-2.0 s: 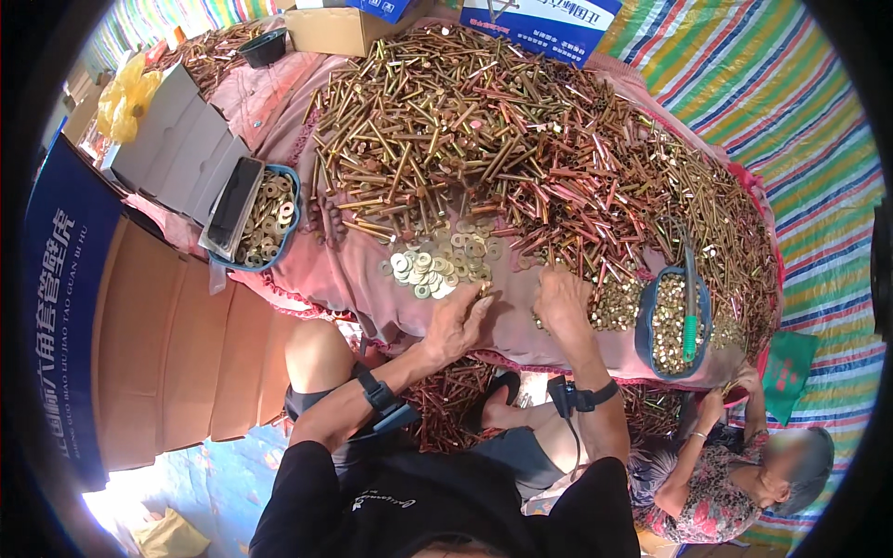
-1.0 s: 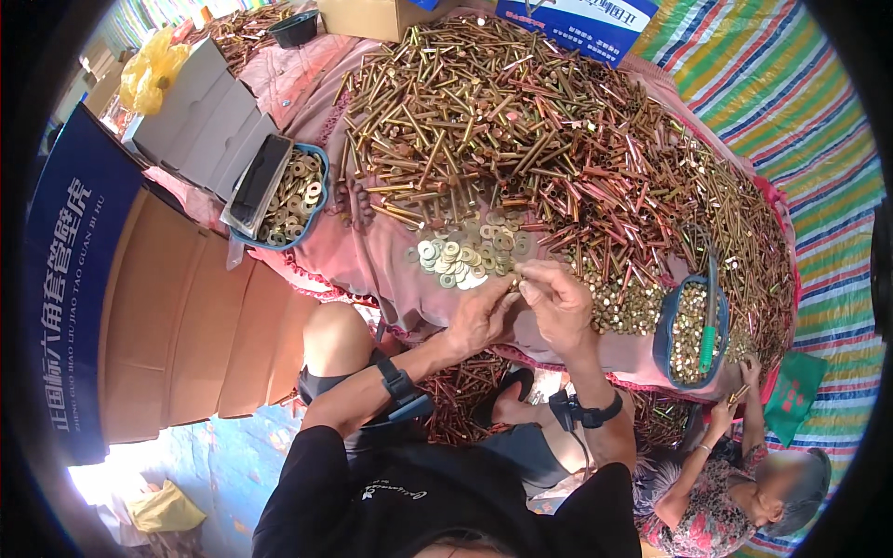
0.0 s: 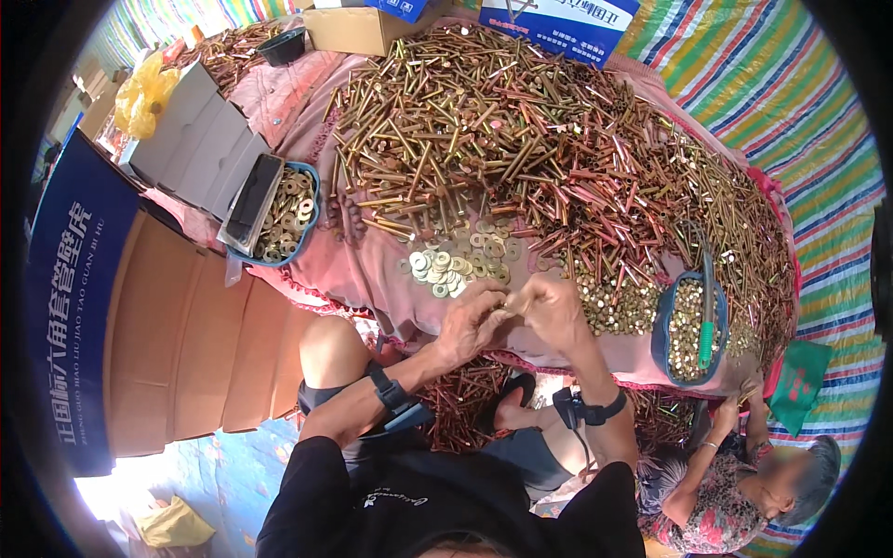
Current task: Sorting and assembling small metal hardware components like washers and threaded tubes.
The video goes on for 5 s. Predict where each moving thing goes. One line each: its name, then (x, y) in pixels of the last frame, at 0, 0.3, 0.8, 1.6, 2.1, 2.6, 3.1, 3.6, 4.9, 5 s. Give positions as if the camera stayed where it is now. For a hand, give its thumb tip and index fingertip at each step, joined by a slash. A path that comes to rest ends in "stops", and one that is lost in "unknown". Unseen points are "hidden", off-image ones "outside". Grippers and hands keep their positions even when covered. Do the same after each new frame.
brass-coloured anchor bolt: (505, 308) (516, 343) hidden hidden hidden hidden hidden hidden hidden hidden
brass-coloured anchor bolt: hidden hidden (482, 221) (490, 285) (497, 291) (499, 299) (500, 292) (501, 292) (490, 289) (491, 290)
flat metal washer: hidden hidden hidden hidden (528, 259) (506, 285) hidden hidden hidden hidden
copper-coloured sleeve tube: hidden hidden hidden hidden hidden hidden (531, 234) (542, 262) hidden hidden
left hand: (505, 309)/(502, 295) (511, 340)/(506, 332) (503, 320)/(503, 326) (497, 299)/(502, 303) (501, 302)/(505, 296) (506, 304)/(507, 303) (502, 304)/(502, 273) (505, 304)/(506, 283) (495, 301)/(497, 283) (497, 303)/(497, 284)
right hand: (504, 298)/(517, 303) (513, 247)/(516, 239) (502, 234)/(487, 220) (519, 254)/(521, 238) (527, 259)/(528, 248) (513, 282)/(511, 274) (548, 241)/(544, 223) (571, 242)/(566, 239) (562, 276)/(563, 267) (560, 271)/(560, 257)

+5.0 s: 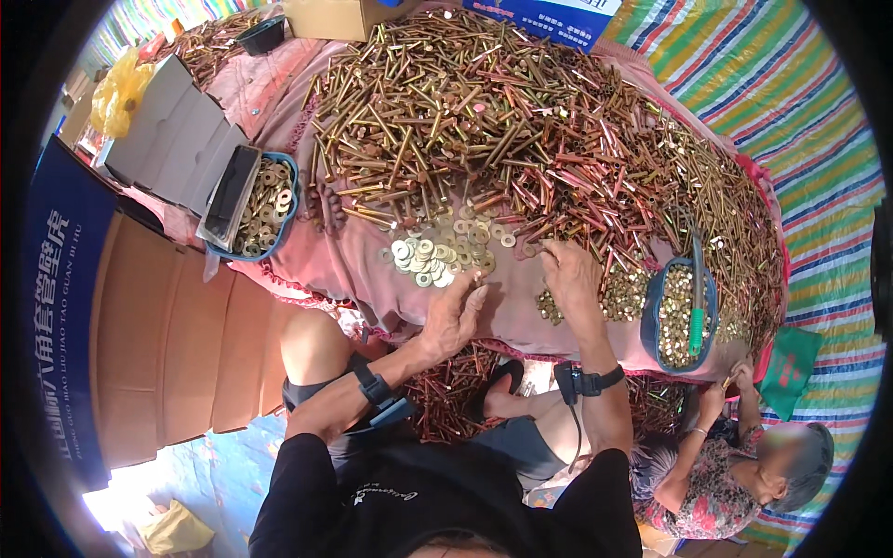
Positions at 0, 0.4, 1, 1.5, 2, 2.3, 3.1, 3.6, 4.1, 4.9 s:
small metal cone nut: hidden hidden hidden (531, 245) (524, 252) (513, 263) (490, 282) (486, 278) hidden hidden
left hand: (482, 290)/(482, 271) (485, 294)/(483, 279) (484, 292)/(483, 280) (485, 291)/(486, 276) (489, 292)/(487, 279) (488, 291)/(488, 276) (488, 299)/(492, 283) (485, 297)/(488, 284) (484, 298)/(487, 288) (484, 295)/(485, 293)
right hand: (546, 256)/(546, 243) (547, 250)/(552, 242) (535, 248)/(541, 242) (530, 249)/(541, 246) (528, 250)/(520, 239) (519, 267)/(509, 251) (488, 289)/(495, 276) stops

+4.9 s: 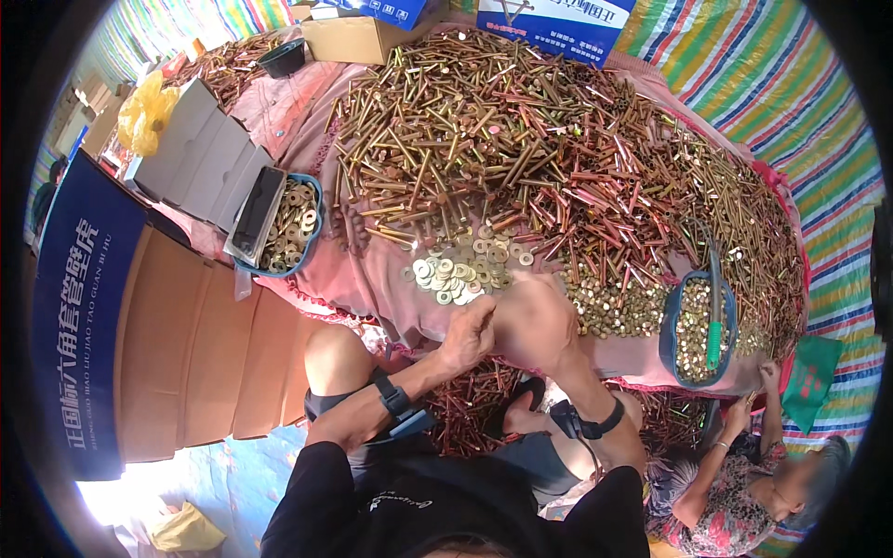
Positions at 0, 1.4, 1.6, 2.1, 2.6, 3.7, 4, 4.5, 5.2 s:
brass-coloured anchor bolt: hidden (457, 250) (457, 268) (480, 295) (504, 297) (503, 295) (506, 296) (502, 296) (494, 288)
flat metal washer: hidden hidden hidden (529, 257) (527, 277) hidden hidden hidden hidden
copper-coloured sleeve tube: hidden hidden hidden hidden (546, 244) (547, 245) (535, 272) hidden hidden
left hand: (504, 312)/(505, 310) (472, 297)/(478, 312) (461, 282)/(478, 301) (490, 299)/(496, 295) (508, 307)/(510, 303) (506, 307)/(507, 294) (507, 307)/(511, 294) (507, 310)/(509, 295) (504, 303)/(505, 281)
right hand: (501, 306)/(515, 292) (459, 250)/(470, 262) (471, 284)/(480, 292) (528, 264)/(534, 265) (526, 269)/(527, 285) (555, 243)/(571, 229) (556, 253)/(568, 243) (515, 294)/(524, 279) (564, 298)/(570, 290)

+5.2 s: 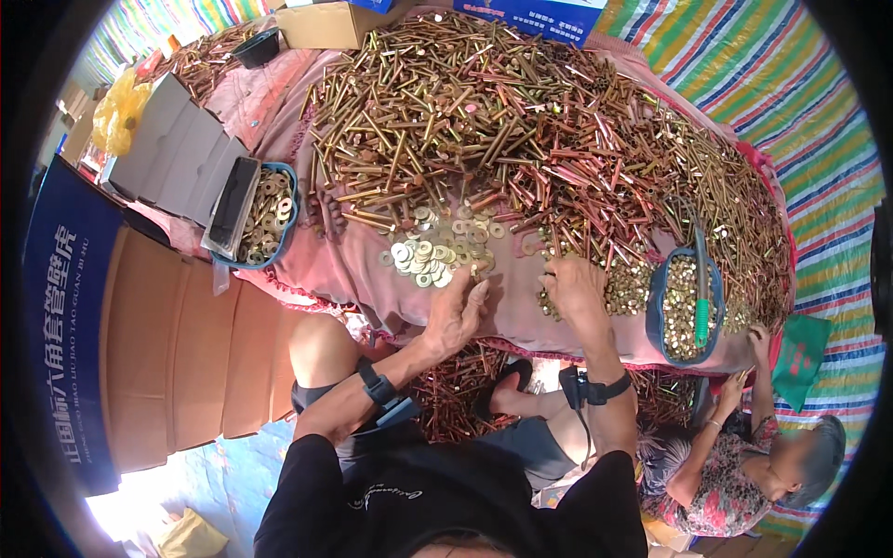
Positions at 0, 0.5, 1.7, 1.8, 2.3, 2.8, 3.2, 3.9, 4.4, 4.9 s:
brass-coloured anchor bolt: (474, 271) (489, 277) (488, 282) (489, 282) (488, 282) (483, 281) (486, 281) (483, 284) (491, 324) hidden
small metal cone nut: hidden (503, 266) (495, 275) (495, 275) hidden hidden hidden hidden (504, 326) hidden
left hand: (485, 285)/(486, 263) (492, 290)/(495, 267) (491, 293)/(496, 276) (492, 293)/(497, 276) (491, 294)/(493, 279) (487, 291)/(492, 277) (488, 292)/(489, 287) (487, 295)/(491, 281) (493, 333)/(491, 322) (428, 262)/(434, 267)
right hand: (546, 278)/(552, 270) (508, 269)/(505, 261) (496, 278)/(500, 266) (496, 282)/(501, 266) (497, 287)/(493, 269) (484, 290)/(493, 273) (486, 284)/(494, 273) (481, 287)/(497, 274) (503, 236)/(504, 230) (448, 214)/(458, 210)

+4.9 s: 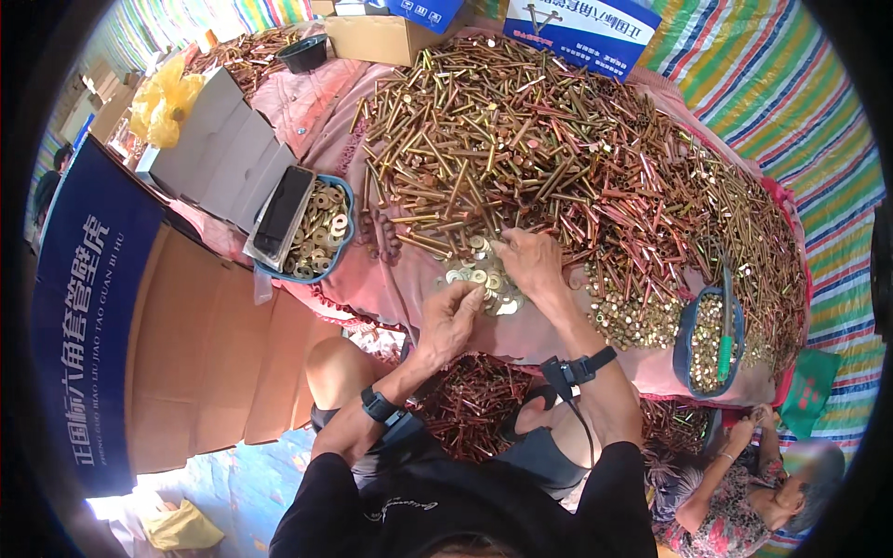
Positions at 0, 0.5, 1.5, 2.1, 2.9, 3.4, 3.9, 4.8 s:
brass-coloured anchor bolt: (493, 232) (479, 294) (510, 303) (513, 308) (526, 309) (534, 316) (532, 314) (524, 312)
flat metal washer: hidden hidden hidden hidden (576, 277) (545, 301) (532, 314) hidden
copper-coloured sleeve tube: hidden hidden hidden (577, 258) (577, 258) (577, 258) (560, 253) (534, 311)
left hand: (480, 290)/(483, 295) (475, 281)/(486, 289) (518, 314)/(514, 319) (519, 319)/(519, 321) (534, 318)/(535, 315) (538, 325)/(542, 317) (535, 323)/(537, 302) (529, 327)/(530, 306)
right hand: (498, 243)/(507, 240) (502, 306)/(504, 308) (520, 270)/(522, 249) (516, 275)/(511, 259) (575, 283)/(576, 270) (549, 301)/(546, 291) (574, 264)/(581, 251) (547, 314)/(548, 300)

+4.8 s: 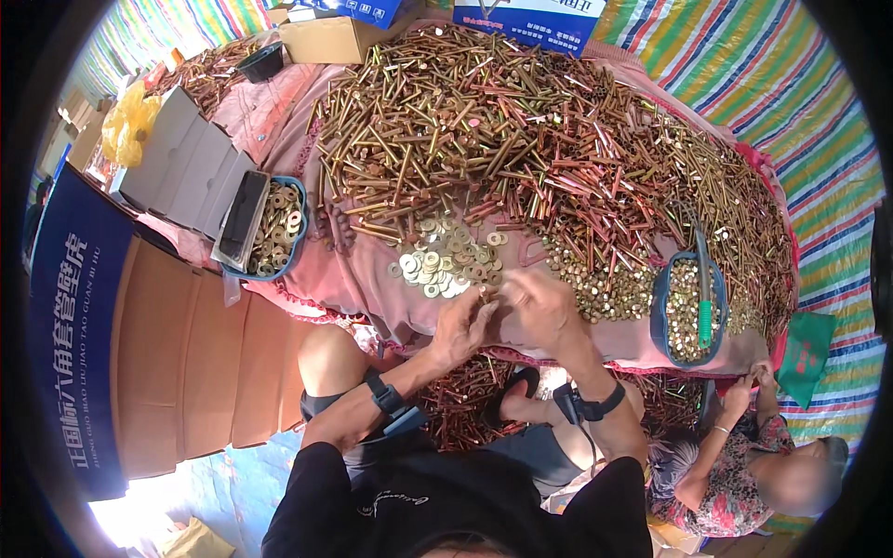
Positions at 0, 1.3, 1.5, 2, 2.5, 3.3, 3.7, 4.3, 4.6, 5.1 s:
left hand: (493, 307)/(492, 286) (503, 303)/(503, 292) (502, 303)/(502, 291) (502, 306)/(504, 292) (501, 305)/(501, 298) (502, 309)/(498, 303) (498, 310)/(492, 308) (498, 310)/(492, 306) (496, 311)/(492, 305) (489, 312)/(482, 311)
right hand: (507, 291)/(507, 277) (512, 286)/(505, 274) (508, 289)/(502, 274) (501, 295)/(503, 282) (502, 295)/(506, 283) (501, 298)/(502, 285) (494, 301)/(506, 291) (492, 302)/(502, 291) (497, 300)/(501, 290) (489, 313)/(502, 299)

